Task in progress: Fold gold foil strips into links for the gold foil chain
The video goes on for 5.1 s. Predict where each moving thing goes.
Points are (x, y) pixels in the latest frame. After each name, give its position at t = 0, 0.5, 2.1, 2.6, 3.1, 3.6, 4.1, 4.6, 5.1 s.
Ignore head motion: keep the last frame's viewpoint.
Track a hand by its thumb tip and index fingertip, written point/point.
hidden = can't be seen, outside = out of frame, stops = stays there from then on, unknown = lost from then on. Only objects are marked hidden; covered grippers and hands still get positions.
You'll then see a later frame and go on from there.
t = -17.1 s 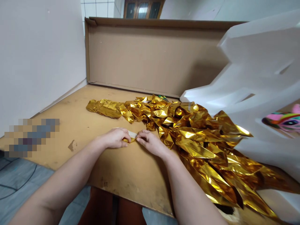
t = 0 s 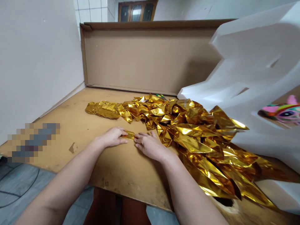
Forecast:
left hand: (127, 142)/(128, 136) (124, 136)/(122, 131) (115, 136)/(119, 138) unknown
right hand: (135, 143)/(132, 146) (136, 143)/(132, 145) (137, 142)/(132, 137) (139, 141)/(135, 143) (138, 140)/(136, 144) (136, 139)/(136, 141) (137, 137)/(136, 140) (138, 134)/(137, 138) (138, 134)/(135, 135)

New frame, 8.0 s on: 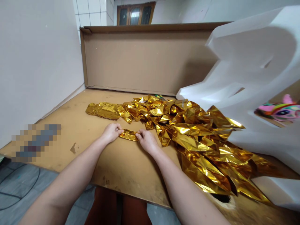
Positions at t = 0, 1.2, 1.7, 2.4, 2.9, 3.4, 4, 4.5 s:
right hand: (137, 133)/(135, 137) (136, 133)/(136, 138) (136, 134)/(138, 137) (136, 132)/(136, 138) (136, 132)/(137, 139) (138, 126)/(139, 134) (136, 131)/(133, 134) (135, 132)/(133, 133)

